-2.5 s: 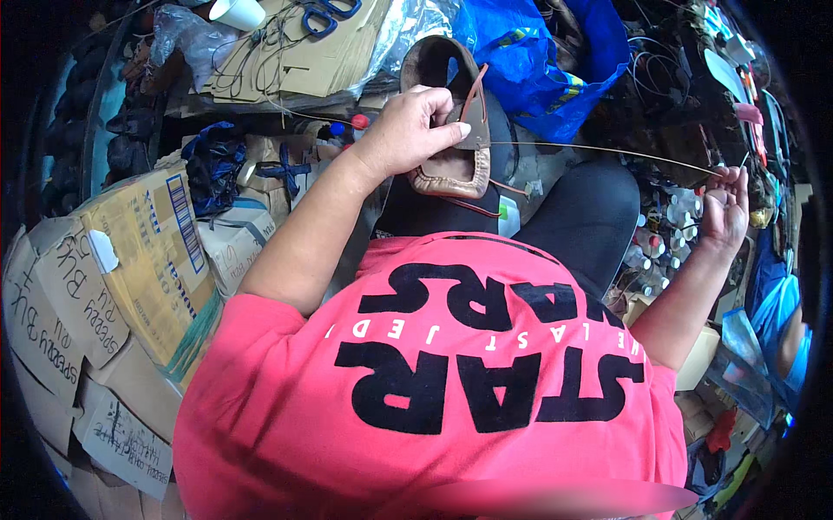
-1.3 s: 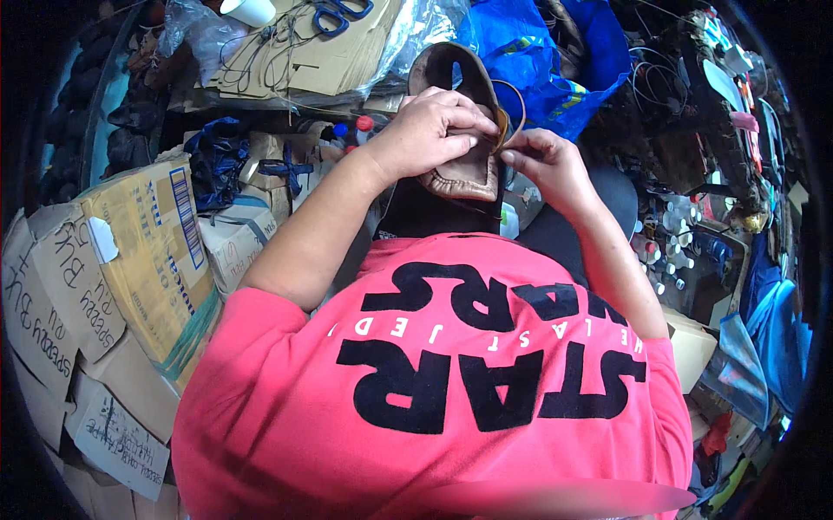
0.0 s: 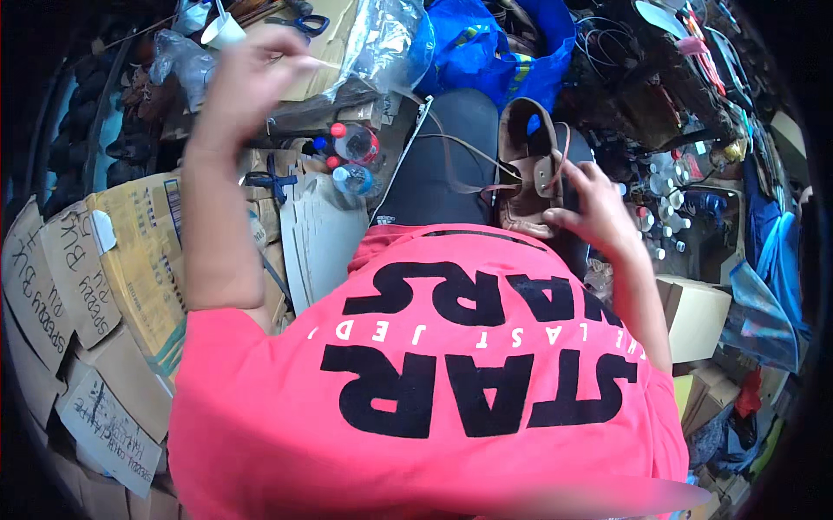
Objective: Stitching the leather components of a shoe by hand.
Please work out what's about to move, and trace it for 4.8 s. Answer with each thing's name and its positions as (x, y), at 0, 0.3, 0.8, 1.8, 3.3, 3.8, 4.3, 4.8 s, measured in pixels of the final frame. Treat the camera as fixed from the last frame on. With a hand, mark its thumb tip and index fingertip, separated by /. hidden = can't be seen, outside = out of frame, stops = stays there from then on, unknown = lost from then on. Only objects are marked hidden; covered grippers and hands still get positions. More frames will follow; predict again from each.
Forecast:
brown leather shoe upper: (531, 169) (543, 188) stops
tan thread with needles: (436, 130) (560, 153) (546, 180) (598, 128) (644, 124) (697, 165) (681, 158) (651, 90)
left hand: (305, 56)/(305, 49) (563, 138)/(560, 114) (510, 282)/(493, 246) (428, 52)/(442, 48) unknown
right hand: (557, 206)/(559, 163) (582, 156)/(579, 134) (593, 192)/(583, 173) (682, 219)/(681, 199) (744, 177)/(707, 130) (769, 193)/(751, 211) (729, 177)/(725, 178) (692, 136)/(693, 124)

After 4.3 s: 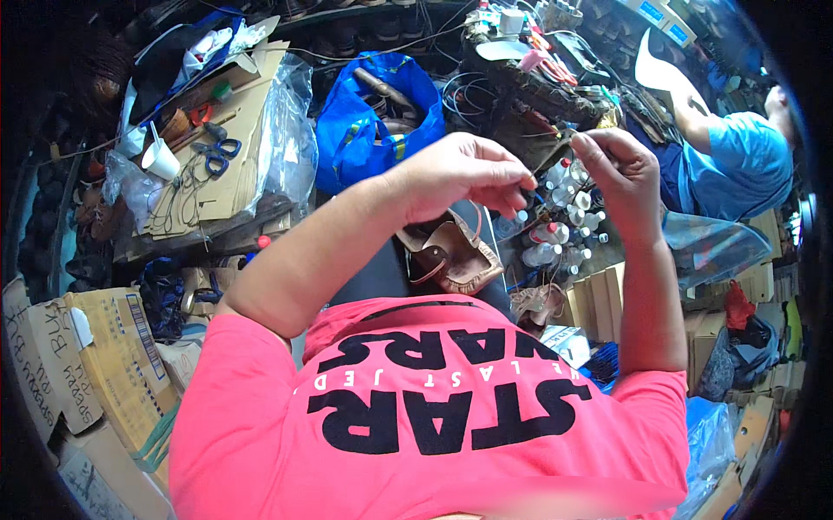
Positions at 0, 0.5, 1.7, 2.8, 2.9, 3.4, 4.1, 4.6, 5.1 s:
brown leather shoe upper: (449, 247) (449, 247) (449, 247) (409, 193) (393, 192) (350, 198) (325, 213) (319, 207) (319, 207)
blue-handled scissors: (211, 148) (211, 148) (211, 148) (211, 148) (211, 148) (211, 148) (214, 149) (228, 123) (356, 145)
tan thread with needles: (553, 159) (504, 117) (376, 221) (323, 213) (343, 214) hidden hidden hidden hidden
left hand: (521, 164)/(530, 177) (461, 92)/(480, 97) (347, 189)/(350, 175) (191, 208)/(181, 207) (224, 203)/(201, 188) (375, 239)/(363, 236) (237, 167)/(233, 161) (264, 162)/(256, 158) (361, 201)/(348, 177)
right hand: (574, 144)/(574, 147) (525, 132)/(523, 123) (662, 223)/(653, 221) (457, 182)/(454, 189) (438, 181)/(439, 186) (397, 208)/(404, 207) (375, 210)/(387, 203) (373, 147)/(369, 154) (385, 157)/(374, 154)

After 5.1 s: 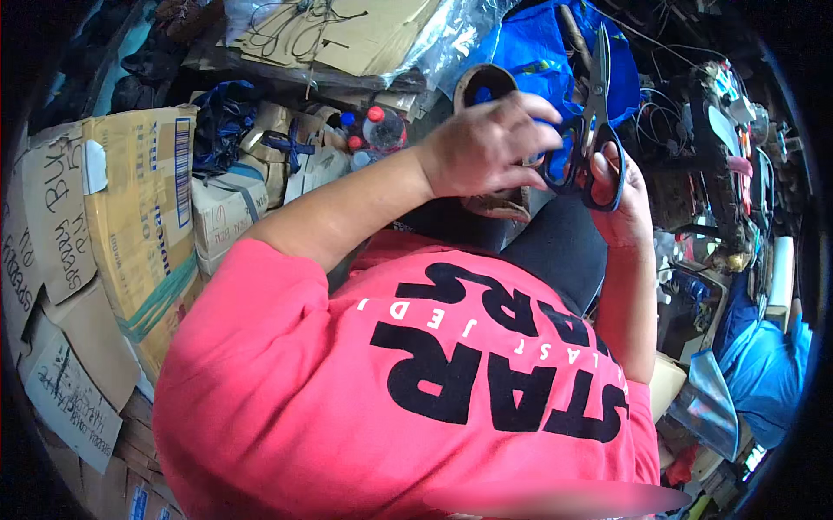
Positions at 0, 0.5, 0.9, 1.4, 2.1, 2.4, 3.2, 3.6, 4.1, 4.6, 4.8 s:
brown leather shoe upper: (492, 143) (502, 147) (509, 142) (510, 136) (510, 142) (502, 138) (469, 152) (542, 214) stops
blue-handled scissors: (594, 130) (547, 142) (576, 216) (553, 204) (581, 109) (447, 26) (368, 10) stops
tan thread with needles: hidden hidden hidden hidden hidden hidden (451, 126) (586, 136) (591, 195) (612, 165) (640, 148)
left hand: (540, 172)/(547, 141) (499, 176)/(496, 168) (510, 170)/(507, 165) (514, 174)/(511, 168) (513, 195)/(509, 190) (502, 199)/(505, 188) (448, 103)/(454, 106) (562, 129)/(569, 141) (620, 181)/(636, 155) (648, 111)/(639, 108) (642, 122)/(627, 116)
right hand: (597, 155)/(581, 134) (526, 158)/(547, 135) (580, 253)/(566, 239) (561, 227)/(548, 232) (589, 175)/(574, 148) (453, 46)/(483, 52) (527, 91)/(522, 79) (608, 200)/(602, 166) (616, 205)/(604, 201) (673, 161)/(653, 149) (665, 141)/(647, 118)

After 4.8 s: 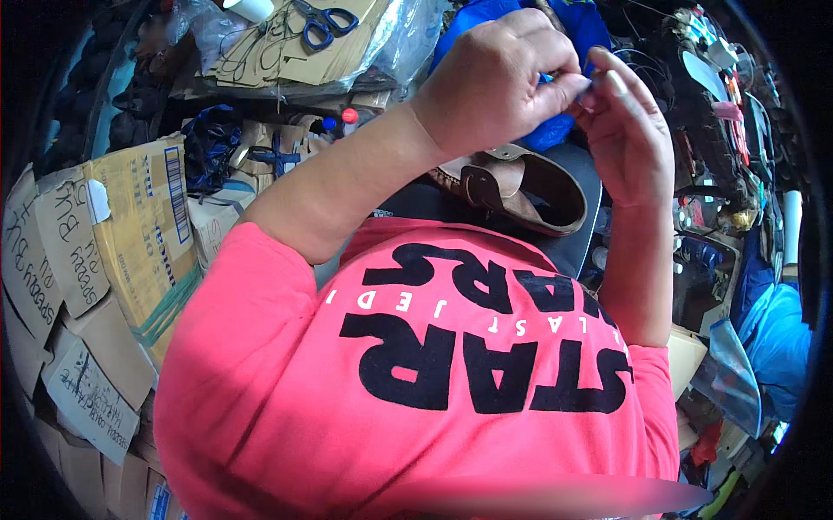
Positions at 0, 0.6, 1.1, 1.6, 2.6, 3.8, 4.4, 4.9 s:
tan thread with needles: (583, 94) (542, 119) (559, 114) (566, 116) (588, 88) (633, 149) (635, 152) (642, 167)
left hand: (576, 64)/(558, 62) (571, 74)/(575, 68) (559, 115)/(570, 112) (551, 111)/(558, 104) outside (623, 151)/(622, 146) (636, 154)/(630, 151) (589, 138)/(584, 118)
right hand: (616, 82)/(591, 62) (585, 85)/(571, 72) (575, 118)/(570, 119) (575, 117)/(563, 116) (694, 186)/(688, 175) (644, 153)/(640, 141) (643, 152)/(636, 140) (790, 283)/(786, 264)

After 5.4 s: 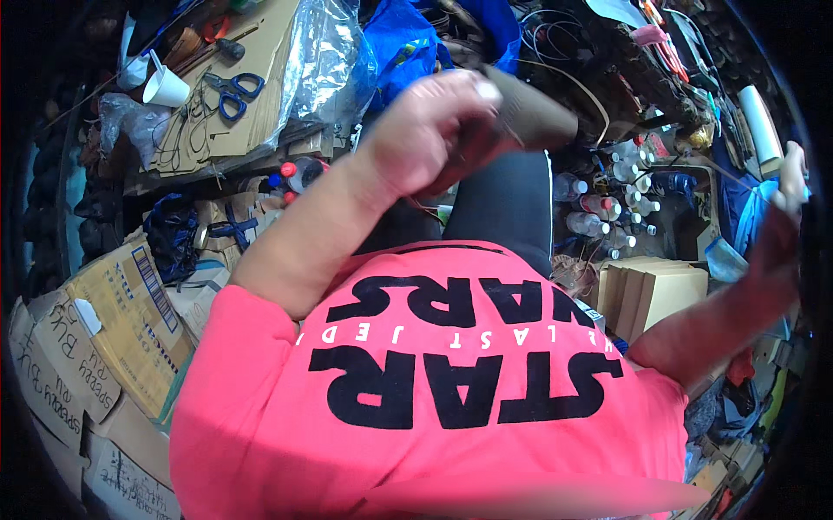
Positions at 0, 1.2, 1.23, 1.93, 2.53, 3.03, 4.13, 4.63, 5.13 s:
brown leather shoe upper: (501, 123) (357, 151) (355, 152) (367, 138) (449, 143) (466, 184) (458, 182) (464, 184) (469, 184)
tan thread with needles: hidden (522, 88) (519, 89) (489, 81) (502, 94) (512, 117) hidden hidden hidden
left hand: (500, 93)/(522, 105) (390, 128)/(407, 141) (394, 131)/(408, 143) (431, 172)/(439, 153) (484, 123)/(481, 148) (483, 148)/(500, 162) (451, 140)/(474, 157) (461, 142)/(481, 160) (470, 148)/(488, 167)

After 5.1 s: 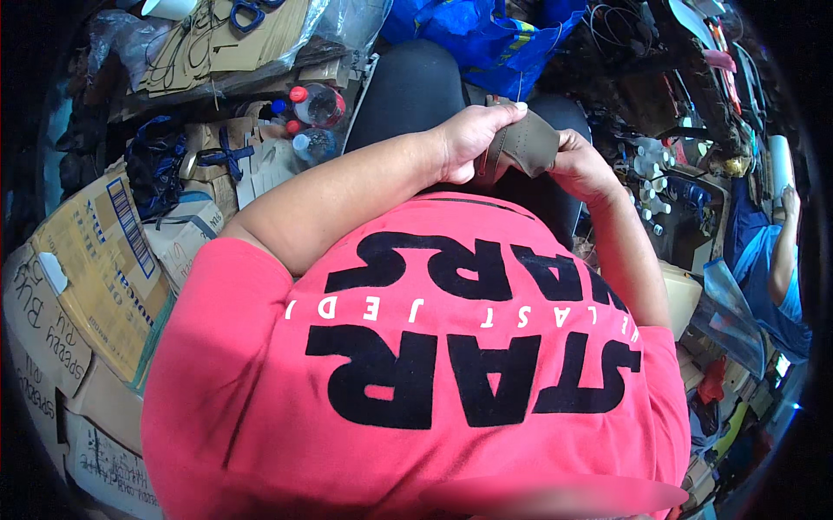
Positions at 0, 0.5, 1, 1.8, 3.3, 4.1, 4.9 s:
brown leather shoe upper: (518, 143) (520, 131) (505, 129) (513, 127) stops
tan thread with needles: hidden hidden hidden (541, 164) (501, 179) (501, 179) (495, 181)
left hand: (520, 104)/(533, 128) (521, 91)/(537, 114) (512, 82)/(526, 108) (529, 137)/(541, 124) (507, 125)/(513, 122) (507, 128)/(516, 126) (500, 125)/(511, 125)
right hand: (535, 162)/(525, 155) (535, 128)/(522, 112) (518, 122)/(521, 110) (632, 148)/(627, 120) (540, 148)/(531, 142) (539, 149)/(536, 143) (533, 150)/(525, 141)

